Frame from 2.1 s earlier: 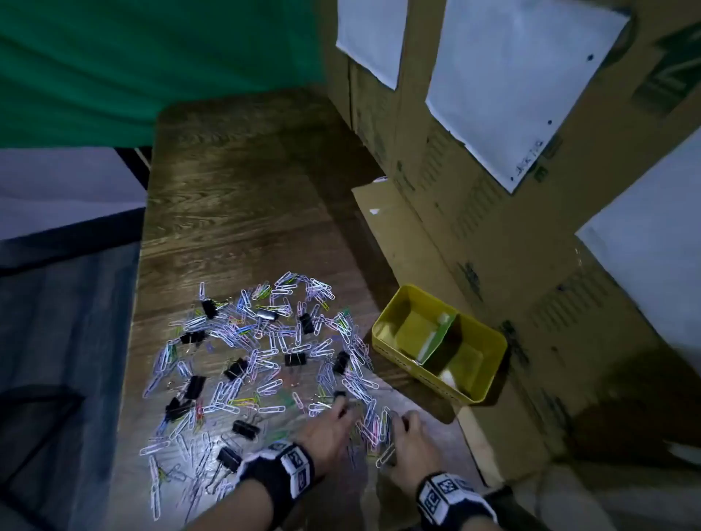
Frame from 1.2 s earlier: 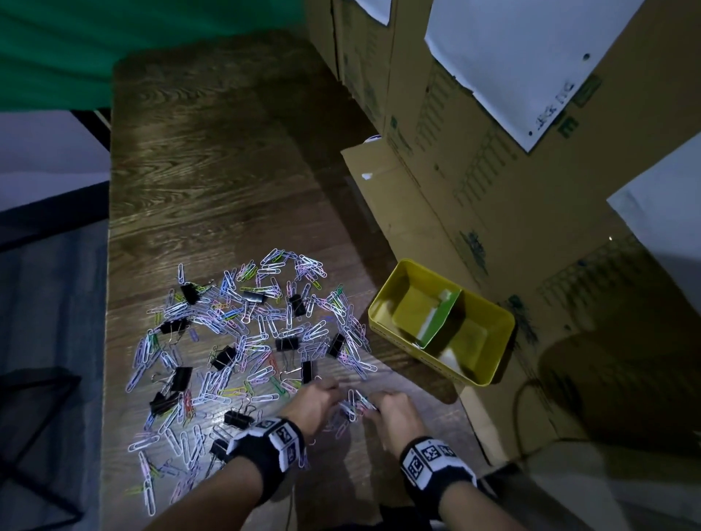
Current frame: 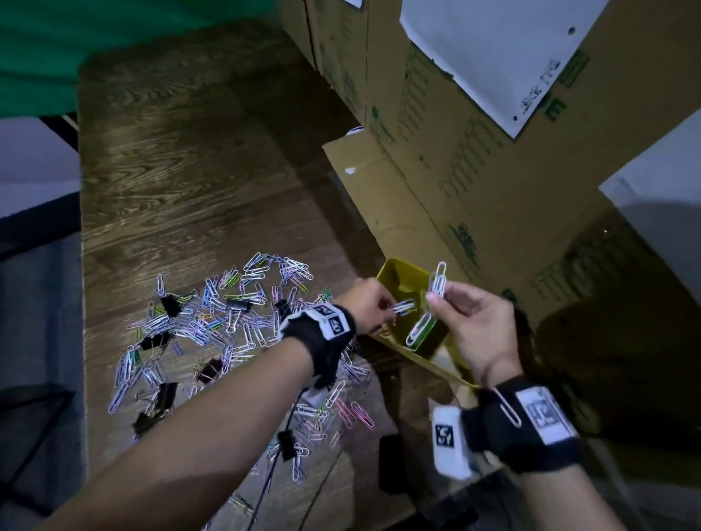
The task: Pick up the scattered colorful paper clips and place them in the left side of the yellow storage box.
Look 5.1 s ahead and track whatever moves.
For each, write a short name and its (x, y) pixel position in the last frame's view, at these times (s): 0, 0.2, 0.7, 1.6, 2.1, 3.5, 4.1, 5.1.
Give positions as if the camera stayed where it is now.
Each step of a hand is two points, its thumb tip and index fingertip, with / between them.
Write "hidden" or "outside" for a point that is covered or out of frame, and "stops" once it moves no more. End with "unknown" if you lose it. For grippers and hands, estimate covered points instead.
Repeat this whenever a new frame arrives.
bunch of mostly white paper clips: (432, 298) (421, 274) (377, 313) (393, 319) (393, 319) hidden hidden hidden
bunch of pink and white paper clips: hidden hidden (347, 410) (336, 395) (338, 397) (402, 308) (386, 301) (392, 319)
left hand: (397, 313)/(399, 308) (390, 311)/(390, 301) (320, 364)/(334, 334) (342, 355)/(352, 322) (323, 384)/(337, 374) (397, 312)/(391, 319) (316, 451)/(318, 455) (295, 435)/(311, 406)
right hand: (425, 300)/(429, 284) (417, 274)/(419, 263) (383, 310)/(380, 294) (346, 414)/(364, 356) (356, 403)/(350, 384) (401, 323)/(412, 304) (395, 308)/(399, 296) (315, 456)/(327, 378)

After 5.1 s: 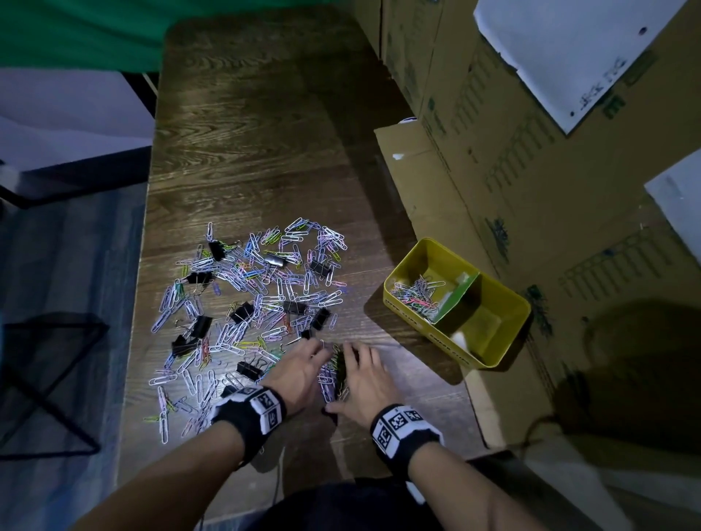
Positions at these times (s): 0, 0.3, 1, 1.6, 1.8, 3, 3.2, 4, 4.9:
bunch of colorful paper clips: (330, 378) (331, 374) (330, 376) (309, 349) (320, 315) hidden hidden hidden hidden
small bunch of paper clips: hidden hidden hidden (331, 375) (331, 375) (331, 375) (334, 376) hidden (342, 324)
left hand: (309, 382)/(328, 360) (314, 374)/(333, 337) (324, 380)/(332, 370) (305, 359)/(297, 361) (313, 328)/(316, 326) (310, 365)/(330, 340) (321, 383)/(335, 345) (325, 369)/(328, 359) (340, 333)/(339, 328)
right hand: (325, 404)/(346, 339) (327, 397)/(349, 339) (346, 378)/(343, 370) (341, 366)/(343, 356) (362, 348)/(366, 337) (352, 346)/(345, 328) (344, 393)/(338, 332) (359, 383)/(352, 376) (354, 382)/(347, 382)

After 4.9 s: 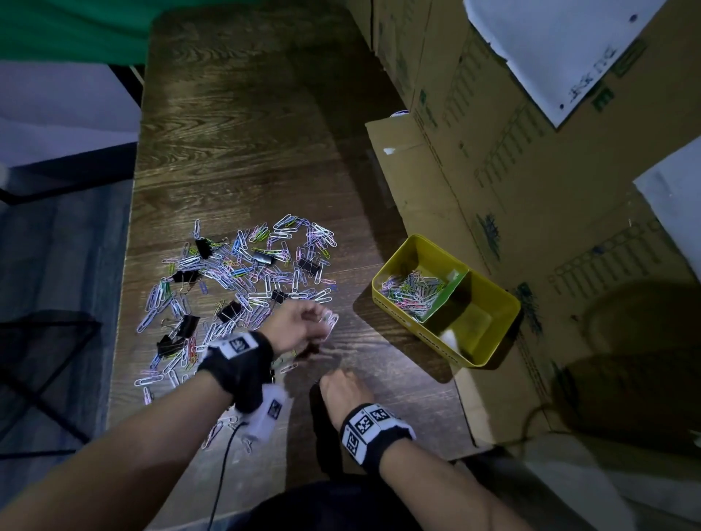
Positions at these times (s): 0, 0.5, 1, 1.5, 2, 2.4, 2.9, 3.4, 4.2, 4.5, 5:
small bunch of paper clips: (329, 324) (402, 272) hidden hidden hidden hidden hidden hidden hidden hidden hidden
black binder clip: (234, 371) (234, 371) (234, 371) (234, 371) (238, 378) (238, 378) (237, 323) (245, 324) stops
black binder clip: hidden hidden hidden (263, 383) (262, 388) (276, 372) (303, 324) (306, 319) stops
left hand: (327, 332)/(325, 328) (404, 278)/(403, 269) (377, 273)/(388, 270) (216, 361)/(220, 355) (241, 398)/(234, 353) (233, 381)/(235, 369) (220, 342)/(224, 316) (196, 408)/(194, 393) (224, 437)/(217, 368) (217, 428)/(227, 387) (210, 405)/(216, 388)
right hand: (342, 382)/(336, 382) (340, 371)/(339, 371) (420, 260)/(418, 260) (365, 294)/(354, 285) (268, 396)/(250, 371) (269, 380)/(264, 358) (294, 346)/(298, 316) (228, 444)/(239, 380) (221, 450)/(236, 379) (237, 422)/(240, 398) (244, 405)/(238, 391)

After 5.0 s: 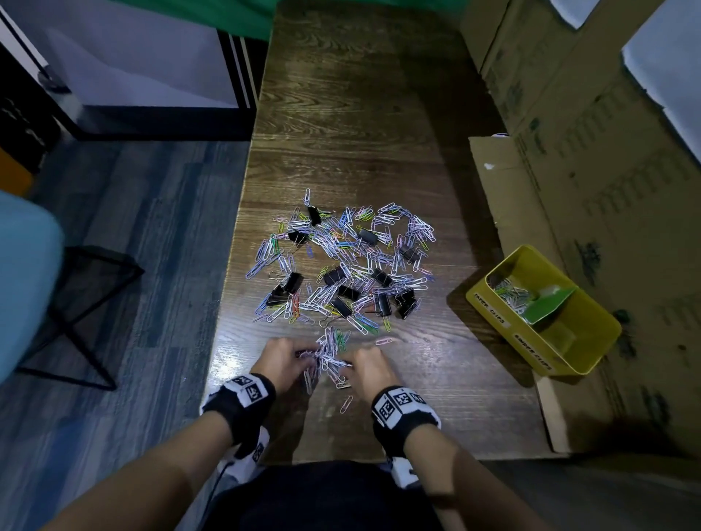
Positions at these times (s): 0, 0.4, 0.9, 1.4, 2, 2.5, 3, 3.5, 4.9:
bunch of white and blue paper clips: (329, 359) (366, 344) (550, 276) (556, 272) hidden hidden hidden hidden hidden
bunch of colorful paper clips: hidden (333, 368) (333, 368) (333, 368) (333, 368) (332, 365) (335, 362) (342, 354) (519, 270)
left hand: (312, 358)/(318, 345) (320, 335)/(326, 321) (498, 266)/(502, 248) (509, 267)/(519, 268) (321, 332)/(334, 327) (323, 385)/(325, 340) (327, 367)/(330, 361) (333, 355)/(340, 350) (481, 274)/(481, 273)
right hand: (343, 365)/(335, 352) (365, 355)/(364, 339) (526, 299)/(545, 277) (542, 280)/(542, 268) (399, 354)/(395, 358) (342, 383)/(341, 349) (350, 362)/(345, 350) (364, 351)/(355, 346) (526, 274)/(526, 268)

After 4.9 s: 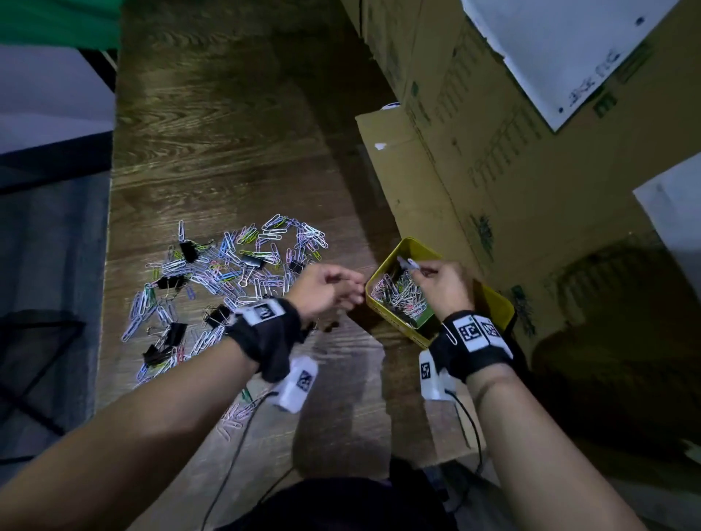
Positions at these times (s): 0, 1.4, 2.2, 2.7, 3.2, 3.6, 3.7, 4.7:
bunch of blue and green paper clips: hidden (238, 402) (241, 409) (242, 397) (260, 370) (353, 284) (390, 268) hidden
left hand: (354, 287)/(358, 284) (212, 429)/(230, 376) (232, 421)/(239, 404) (235, 403)/(242, 381) (227, 393)/(236, 384) (315, 309)/(304, 315) (352, 293)/(344, 300) (245, 354)/(253, 349)
right hand: (410, 272)/(413, 263) (255, 412)/(251, 373) (250, 408)/(256, 398) (260, 396)/(260, 390) (260, 380)/(261, 368) (340, 301)/(351, 282) (377, 282)/(390, 266) (289, 343)/(286, 331)

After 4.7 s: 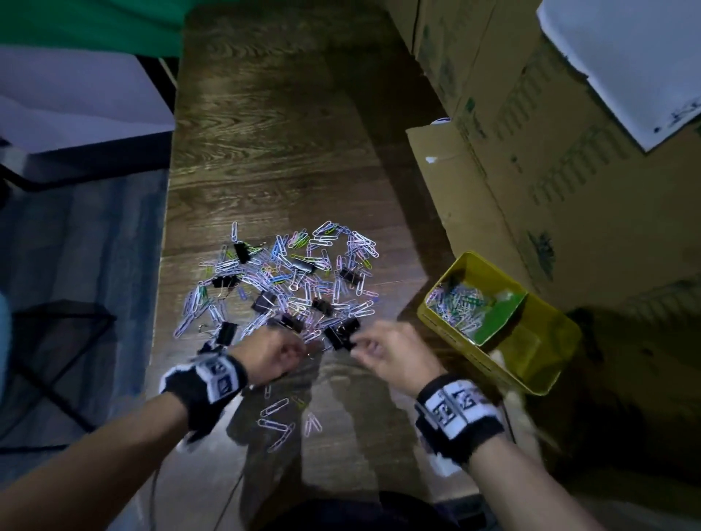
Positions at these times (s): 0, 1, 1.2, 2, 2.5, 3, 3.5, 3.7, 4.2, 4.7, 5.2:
few white and pink paper clips: (285, 424) (288, 423) (283, 424) (261, 426) (290, 452) (450, 298) hidden hidden hidden hidden hidden
black binder clip: (226, 333) (226, 333) (226, 333) (226, 333) (226, 333) (226, 333) (226, 333) (226, 332) (228, 329) (260, 325) hidden
black binder clip: (210, 352) (210, 352) (210, 352) (210, 352) (210, 352) (210, 352) (210, 352) (210, 352) (211, 352) (182, 264) (194, 254)
left hand: (301, 359)/(308, 354) (278, 466)/(276, 460) (279, 458)/(277, 449) (263, 419)/(275, 417) (296, 443)/(301, 432) (444, 287)/(447, 294) (388, 304)/(395, 307) (248, 327)/(250, 309) (203, 361)/(205, 350) (177, 265)/(175, 260) (216, 318)/(210, 293)
right hand: (353, 350)/(349, 338) (307, 423)/(305, 415) (307, 448)/(308, 438) (312, 419)/(310, 416) (335, 405)/(337, 405) (475, 289)/(481, 289) (437, 289)/(428, 276) (351, 312)/(335, 304) (227, 345)/(217, 333) (246, 329)/(253, 318) (281, 308)/(289, 301)

